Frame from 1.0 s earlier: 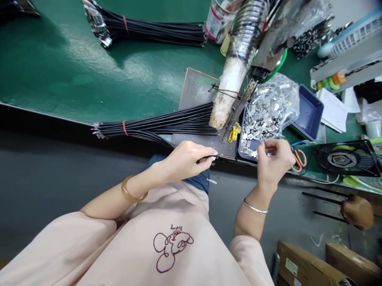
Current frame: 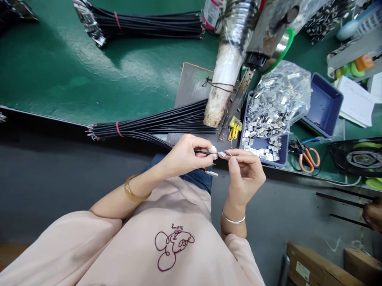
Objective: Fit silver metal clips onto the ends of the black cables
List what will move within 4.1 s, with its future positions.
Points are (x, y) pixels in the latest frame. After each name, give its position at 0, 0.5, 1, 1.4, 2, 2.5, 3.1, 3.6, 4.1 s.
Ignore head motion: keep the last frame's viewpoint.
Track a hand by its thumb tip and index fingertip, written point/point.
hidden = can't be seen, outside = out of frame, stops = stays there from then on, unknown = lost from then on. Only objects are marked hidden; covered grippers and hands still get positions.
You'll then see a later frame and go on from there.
black cable: (203, 153) (201, 149) (201, 148) (201, 151) (200, 147) (202, 144) (201, 143) (201, 146) (200, 148)
silver metal clip: (222, 154) (217, 156) (220, 158) (227, 150) (219, 146) (220, 145) (221, 143) (220, 145) (218, 149)
left hand: (213, 157)/(211, 162) (216, 153)/(213, 157) (217, 153)/(213, 158) (214, 156)/(212, 160) (215, 149)/(213, 155) (214, 148)/(211, 153) (213, 145)/(211, 150) (214, 146)/(214, 151) (216, 151)/(208, 160)
right hand: (230, 157)/(231, 160) (224, 160)/(225, 161) (222, 161)/(222, 162) (226, 157)/(227, 156) (222, 157)/(222, 158) (221, 153)/(222, 154) stops

